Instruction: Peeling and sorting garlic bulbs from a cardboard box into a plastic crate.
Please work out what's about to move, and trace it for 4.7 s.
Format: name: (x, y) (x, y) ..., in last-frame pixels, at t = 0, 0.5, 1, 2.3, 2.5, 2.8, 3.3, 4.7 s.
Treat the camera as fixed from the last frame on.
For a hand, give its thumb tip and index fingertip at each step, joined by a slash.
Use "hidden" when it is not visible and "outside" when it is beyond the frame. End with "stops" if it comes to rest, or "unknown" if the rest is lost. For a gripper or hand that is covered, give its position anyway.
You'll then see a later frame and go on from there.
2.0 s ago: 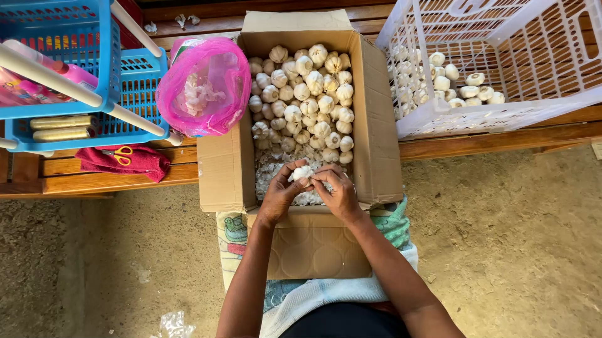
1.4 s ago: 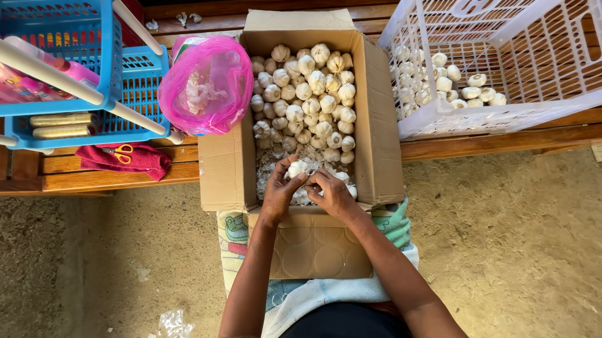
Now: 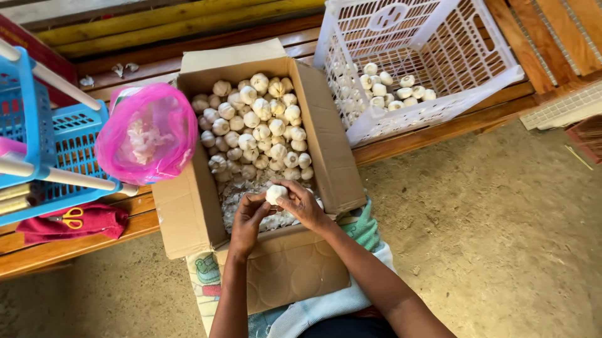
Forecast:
white garlic bulb: (276, 194) (310, 156) (420, 74) hidden hidden hidden hidden hidden
white garlic bulb: hidden hidden hidden (279, 202) (280, 203) (283, 199) (293, 192) (283, 199)
left hand: (267, 204)/(266, 197) (245, 199)/(243, 193) (228, 203)/(217, 195) (273, 204)/(274, 200) (269, 202)/(272, 200) (268, 202)/(272, 203) (228, 183)/(231, 182) (276, 206)/(275, 187)
right hand: (278, 200)/(274, 181) (306, 166)/(313, 149) (414, 77)/(429, 64) (279, 209)/(280, 192) (277, 212)/(277, 195) (280, 211)/(282, 191) (290, 198)/(293, 184) (290, 204)/(287, 191)

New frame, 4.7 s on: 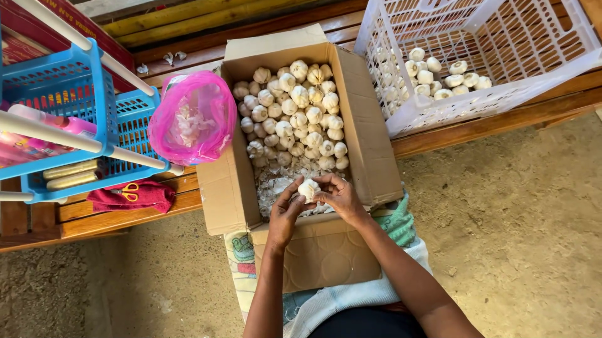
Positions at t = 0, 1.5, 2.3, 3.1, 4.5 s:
left hand: (302, 196)/(302, 177) (294, 192)/(297, 192) (296, 194)/(298, 193) (294, 195)/(294, 182) (307, 201)/(307, 192)
right hand: (315, 195)/(313, 181) (312, 198)/(309, 177) (313, 202)/(312, 179) (312, 203)/(314, 178) (310, 209)/(311, 187)

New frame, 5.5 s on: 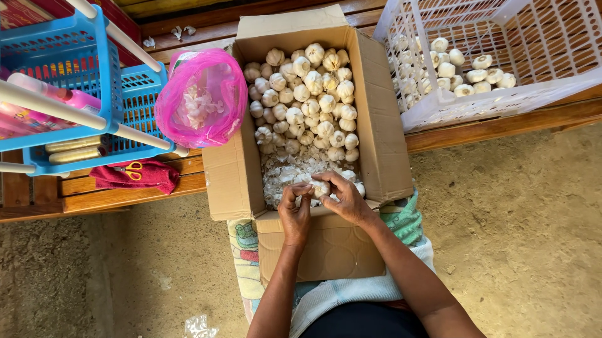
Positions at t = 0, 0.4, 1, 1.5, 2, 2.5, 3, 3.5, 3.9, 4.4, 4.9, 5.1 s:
white garlic bulb: (320, 189) (322, 189) (322, 185) (337, 176) (335, 174) (473, 78) hidden hidden hidden hidden hidden hidden
pile of papery garlic skins: (296, 177) (296, 177) (296, 177) (296, 177) (296, 177) (296, 177) (296, 177) (303, 188) (299, 182) (301, 185) (304, 190) (303, 191)
left hand: (311, 190)/(308, 192) (300, 186)/(296, 187) (308, 192)/(307, 189) (260, 144)/(260, 141) (221, 103)/(225, 94) (304, 191)/(302, 176) (282, 185)/(284, 168) (259, 186)/(250, 174) (258, 186)/(248, 174) (259, 186)/(252, 174) (260, 186)/(254, 174) (262, 186)/(257, 174)
right hand: (323, 200)/(314, 179) (328, 196)/(321, 177) (326, 197)/(321, 175) (347, 175)/(334, 172) (343, 174)/(332, 166) (468, 84)/(485, 68) (386, 120)/(386, 113) (284, 178)/(278, 166) (292, 208)/(285, 187) (294, 194)/(290, 172) (289, 169)/(286, 165) (292, 174)/(288, 169)

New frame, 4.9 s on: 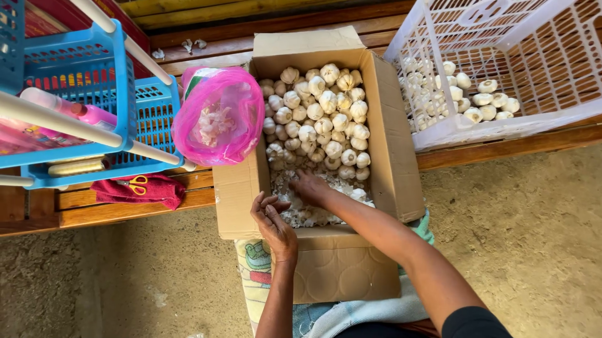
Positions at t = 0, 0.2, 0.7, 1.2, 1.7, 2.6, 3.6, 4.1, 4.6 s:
pile of papery garlic skins: (309, 207) (308, 209) (321, 192) (314, 202) stops
left hand: (268, 206)/(262, 193) (270, 206)/(265, 193) (269, 205)/(263, 193) (275, 201)/(274, 189) (320, 203)/(324, 196) (331, 219)/(325, 193) (330, 218)/(328, 198) (327, 214)/(329, 199) (323, 213)/(323, 197)
right hand: (293, 185)/(290, 180) (297, 191)/(292, 185) (290, 215)/(274, 204) (337, 201)/(327, 190) (326, 223)/(331, 195) (328, 209)/(327, 205) (335, 200)/(332, 203) (340, 196)/(331, 197) (329, 211)/(325, 195)

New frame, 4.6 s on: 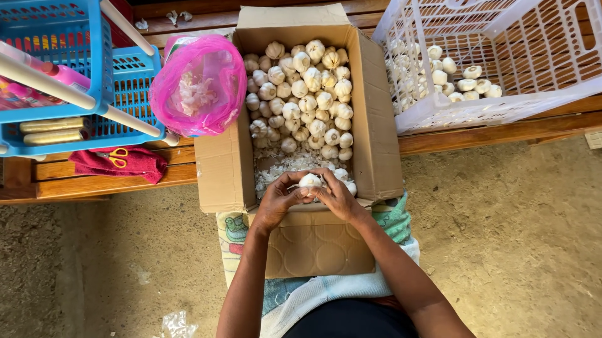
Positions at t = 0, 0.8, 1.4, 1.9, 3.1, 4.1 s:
white garlic bulb: (310, 184) (311, 186) (436, 95) hidden hidden hidden
white garlic bulb: (289, 145) (289, 145) (289, 145) (289, 145) (296, 165) (304, 180)
left hand: (305, 188)/(307, 174) (306, 177)/(306, 186) (273, 171)/(271, 164) (277, 172)/(273, 162) (284, 174)/(279, 164) (303, 183)/(298, 174)
right hand: (312, 188)/(309, 173) (320, 171)/(311, 180) (454, 91)/(435, 96) (319, 89)/(312, 84) (299, 177)/(294, 156) (308, 190)/(308, 170)

